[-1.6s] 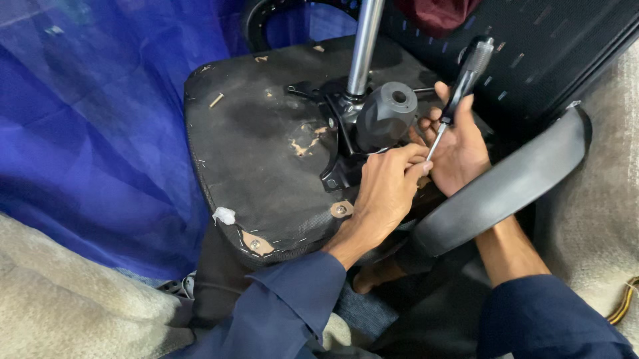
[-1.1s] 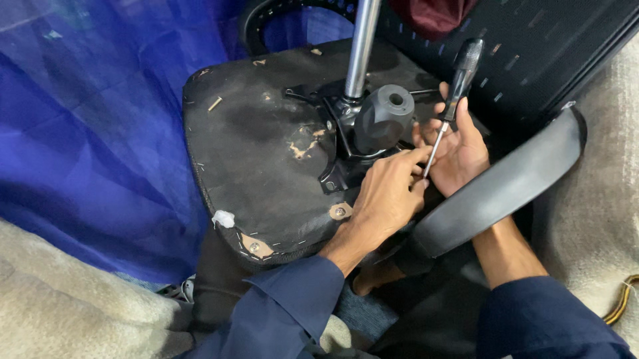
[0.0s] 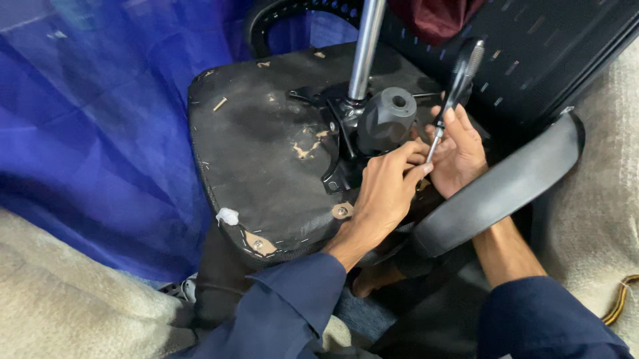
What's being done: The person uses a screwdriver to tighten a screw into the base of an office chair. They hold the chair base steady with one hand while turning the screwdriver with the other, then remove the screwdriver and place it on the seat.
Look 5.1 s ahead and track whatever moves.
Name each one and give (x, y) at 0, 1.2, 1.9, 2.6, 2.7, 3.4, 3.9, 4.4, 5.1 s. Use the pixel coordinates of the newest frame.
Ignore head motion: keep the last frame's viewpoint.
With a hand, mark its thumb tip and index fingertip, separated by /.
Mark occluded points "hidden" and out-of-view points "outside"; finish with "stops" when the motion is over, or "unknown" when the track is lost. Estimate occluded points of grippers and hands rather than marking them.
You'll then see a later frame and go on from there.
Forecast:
left hand: (429, 164)/(430, 151) (435, 164)/(430, 160) (436, 161)/(429, 160) (433, 158)/(429, 152) (430, 162)/(426, 162) (428, 159)/(433, 155) (432, 158)/(429, 150) (440, 156)/(427, 148) (438, 154)/(430, 148)
right hand: (455, 113)/(446, 103) (455, 108)/(443, 100) (451, 108)/(437, 93) (448, 105)/(424, 92) (468, 100)/(425, 99) (482, 99)/(435, 95) (447, 109)/(433, 92) (447, 109)/(427, 100) (454, 105)/(437, 102)

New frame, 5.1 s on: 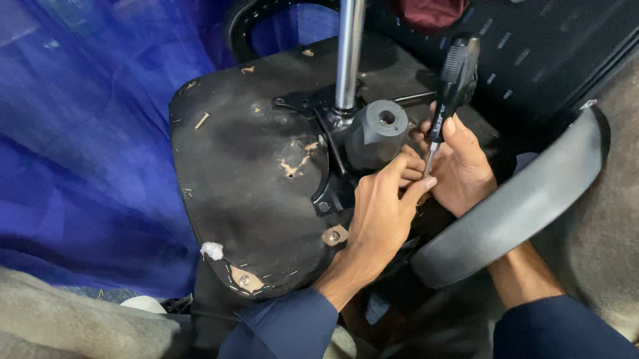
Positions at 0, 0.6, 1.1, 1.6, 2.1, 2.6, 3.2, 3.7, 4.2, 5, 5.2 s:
left hand: (436, 176)/(426, 168) (432, 176)/(425, 169) (436, 181)/(422, 166) (427, 178)/(424, 166) (424, 176)/(426, 167) (423, 184)/(424, 177) (427, 181)/(427, 171) (427, 181)/(427, 171) (434, 178)/(426, 166) (425, 183)/(424, 177) (430, 181)/(427, 171)
right hand: (452, 117)/(433, 113) (454, 117)/(428, 108) (453, 117)/(424, 110) (459, 113)/(427, 106) (462, 110)/(427, 105) (467, 110)/(428, 105) (464, 111)/(428, 114) (460, 117)/(428, 107) (451, 124)/(428, 111) (465, 114)/(425, 116) (458, 111)/(427, 114)

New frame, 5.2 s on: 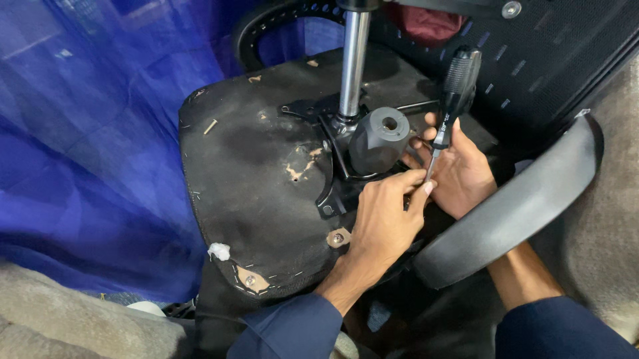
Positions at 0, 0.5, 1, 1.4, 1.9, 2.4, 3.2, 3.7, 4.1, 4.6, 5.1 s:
left hand: (432, 182)/(429, 173) (429, 186)/(428, 177) (430, 182)/(428, 173) (438, 183)/(423, 175) (428, 185)/(423, 173) (428, 183)/(426, 178) (432, 192)/(421, 185) (429, 183)/(426, 173) stops
right hand: (459, 116)/(429, 119) (463, 118)/(425, 117) (457, 132)/(432, 112) (451, 126)/(422, 114) (452, 124)/(425, 112) (464, 116)/(427, 113) (458, 121)/(431, 113) (463, 117)/(425, 110) (454, 125)/(431, 116) (452, 126)/(431, 114) (456, 121)/(428, 111)

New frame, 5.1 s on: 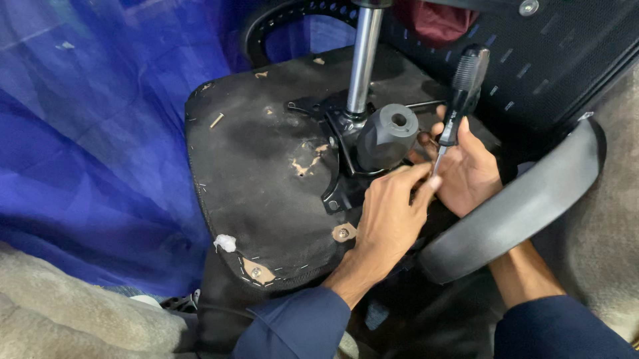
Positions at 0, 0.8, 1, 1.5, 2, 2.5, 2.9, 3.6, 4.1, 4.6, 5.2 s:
left hand: (437, 180)/(431, 171) (441, 182)/(436, 172) (438, 183)/(436, 171) (435, 185)/(433, 177) (440, 183)/(435, 172) (442, 187)/(434, 178) (436, 182)/(431, 173) (444, 183)/(432, 172) (447, 190)/(434, 173) (446, 189)/(433, 177) (440, 186)/(431, 177)
right hand: (467, 121)/(440, 111) (465, 128)/(443, 113) (475, 118)/(441, 118) (468, 125)/(440, 115) (463, 129)/(441, 112) (467, 131)/(442, 123) (470, 121)/(439, 117) (466, 130)/(443, 120) (474, 126)/(448, 116) (466, 129)/(441, 127) (468, 128)/(445, 119)

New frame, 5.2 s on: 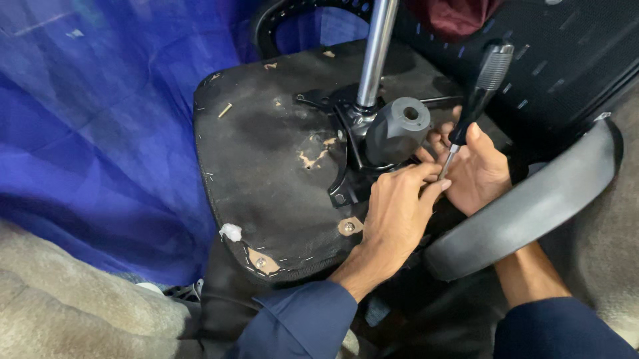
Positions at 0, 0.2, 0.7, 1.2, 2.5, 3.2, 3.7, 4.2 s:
left hand: (447, 181)/(439, 172) (445, 177)/(442, 166) (446, 178)/(446, 174) (446, 176)/(444, 165) (447, 169)/(448, 161) (450, 171)/(440, 167) (447, 168)/(449, 160) (452, 169)/(455, 162)
right hand: (477, 124)/(455, 113) (488, 111)/(446, 113) (480, 120)/(447, 109) (473, 124)/(455, 106) (479, 113)/(448, 108) (480, 114)/(456, 98) (476, 108)/(447, 100) (479, 111)/(450, 96)

